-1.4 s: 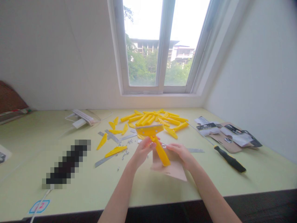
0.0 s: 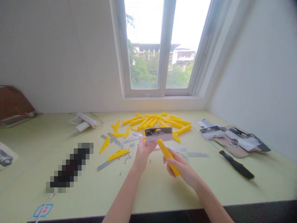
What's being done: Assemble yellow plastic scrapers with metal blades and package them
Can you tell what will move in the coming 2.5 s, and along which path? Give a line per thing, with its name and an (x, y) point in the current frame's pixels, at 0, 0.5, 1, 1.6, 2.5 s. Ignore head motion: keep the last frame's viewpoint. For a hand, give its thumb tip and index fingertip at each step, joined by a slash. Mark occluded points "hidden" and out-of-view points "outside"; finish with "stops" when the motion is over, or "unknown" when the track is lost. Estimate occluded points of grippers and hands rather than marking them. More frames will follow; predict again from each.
assembled yellow scraper with blade: (166, 153) (161, 153) (157, 153) (164, 172) (185, 180)
black and white cardboard sleeve: (159, 135) (154, 136) (144, 133) (161, 144) (163, 163)
left hand: (157, 141)/(152, 133) (153, 140)/(155, 137) (144, 136)/(143, 134) (157, 143)/(162, 144) (157, 167)/(159, 158)
right hand: (167, 157)/(162, 153) (163, 159)/(159, 147) (162, 166)/(157, 153) (169, 145)/(166, 146) (181, 179)/(169, 169)

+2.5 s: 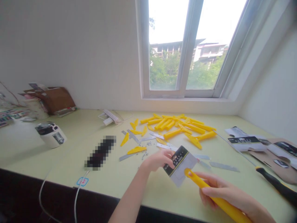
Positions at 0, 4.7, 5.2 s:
right hand: (201, 187)/(187, 174) outside outside

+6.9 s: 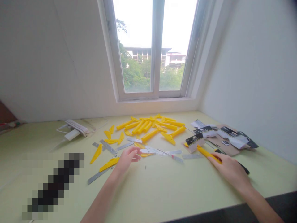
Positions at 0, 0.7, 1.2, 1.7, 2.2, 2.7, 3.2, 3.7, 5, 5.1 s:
assembled yellow scraper with blade: (209, 156) (203, 150) (201, 147) (212, 156) stops
black and white cardboard sleeve: (195, 142) (195, 141) (191, 140) stops
yellow plastic scraper handle: (178, 132) (178, 132) (178, 132) (178, 132) (170, 125) (154, 164) (138, 169) (125, 160) (132, 163) (134, 164)
left hand: (138, 150)/(141, 150) (141, 147)/(145, 146) (138, 146)/(142, 145) (135, 145)/(139, 144) (133, 142)/(136, 139) (140, 142)/(149, 143) (136, 144)/(137, 145) (120, 138)/(122, 138) (130, 139)/(130, 145) (133, 141)/(131, 145)
right hand: (210, 156)/(210, 155) (198, 148)/(195, 141) (195, 143)/(192, 139) (176, 135)/(170, 134) (173, 125)/(167, 122) (151, 150)/(144, 151) (160, 144)/(157, 143) (155, 155)/(149, 153) (151, 154)/(147, 152) (151, 154)/(147, 152)

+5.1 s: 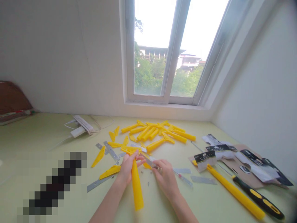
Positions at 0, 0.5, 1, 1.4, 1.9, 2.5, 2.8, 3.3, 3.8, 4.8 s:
yellow plastic scraper handle: (136, 178) (139, 186) (140, 189) (139, 187) (137, 187) (140, 187) (140, 191) (139, 193) (139, 198) (141, 200)
metal scraper blade: (150, 162) (153, 155) (149, 159) (150, 157) (158, 152) (152, 158) (160, 154) (169, 153) (159, 148) (156, 152)
yellow plastic clamp plate: (147, 165) (152, 159) (149, 166) (147, 166) (144, 161) (145, 159) (149, 158) (167, 162) stops
left hand: (138, 151)/(135, 154) (145, 157)/(141, 154) (148, 157)/(144, 157) (145, 157)/(141, 155) (143, 156)/(138, 158) (143, 155)/(139, 154) (145, 155)/(142, 154) (144, 154)/(142, 159) (150, 159)/(149, 163) (154, 164)/(155, 164)
right hand: (155, 168)/(151, 165) (157, 162)/(157, 162) (154, 165)/(153, 165) (158, 160)/(157, 161) (163, 158)/(163, 158) (159, 163)/(157, 166) (166, 160)/(166, 161) (174, 157)/(174, 158) (168, 150)/(168, 149) (163, 159)/(164, 157)

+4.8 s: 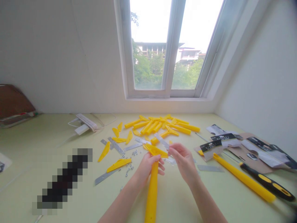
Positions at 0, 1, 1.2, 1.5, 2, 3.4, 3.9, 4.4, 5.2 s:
metal scraper blade: (163, 142) (158, 147) (158, 147) (167, 140) (175, 147) (157, 150) (158, 150) (160, 150) (155, 151)
left hand: (161, 155)/(162, 154) (162, 155)/(165, 154) (162, 155)/(164, 154) (158, 152)/(161, 153) (159, 152)/(161, 154) (160, 151)/(163, 158) (160, 151)/(164, 158) (162, 152)/(164, 154) (152, 147)/(154, 150)
right hand: (170, 149)/(170, 147) (169, 149)/(167, 148) (169, 148)/(167, 147) (175, 146)/(174, 142) (183, 143)/(184, 139) (164, 155)/(161, 155) (165, 154)/(160, 153) (168, 151)/(164, 149) (162, 153)/(159, 158)

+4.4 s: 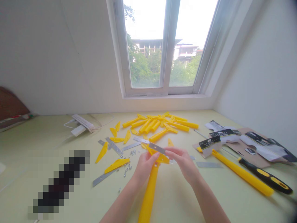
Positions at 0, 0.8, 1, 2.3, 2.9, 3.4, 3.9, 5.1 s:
yellow plastic scraper handle: (150, 185) (150, 186) (152, 186) (171, 182) (173, 182) (171, 182) (173, 182) (174, 181)
metal scraper blade: (158, 149) (153, 150) (154, 150) (162, 147) (161, 144) (160, 146) stops
left hand: (160, 151)/(162, 153) (149, 146)/(152, 149) (149, 145)/(152, 149) (152, 148)/(155, 149) (154, 148)/(154, 147) (154, 149)/(154, 149) (149, 147)/(154, 147) (156, 149)/(153, 151)
right hand: (166, 150)/(162, 148) (159, 152)/(157, 157) (161, 152)/(161, 158) (170, 147)/(170, 149) (174, 143)/(172, 144) (170, 145)/(167, 145) (172, 145)/(169, 144) (176, 146)/(174, 143)

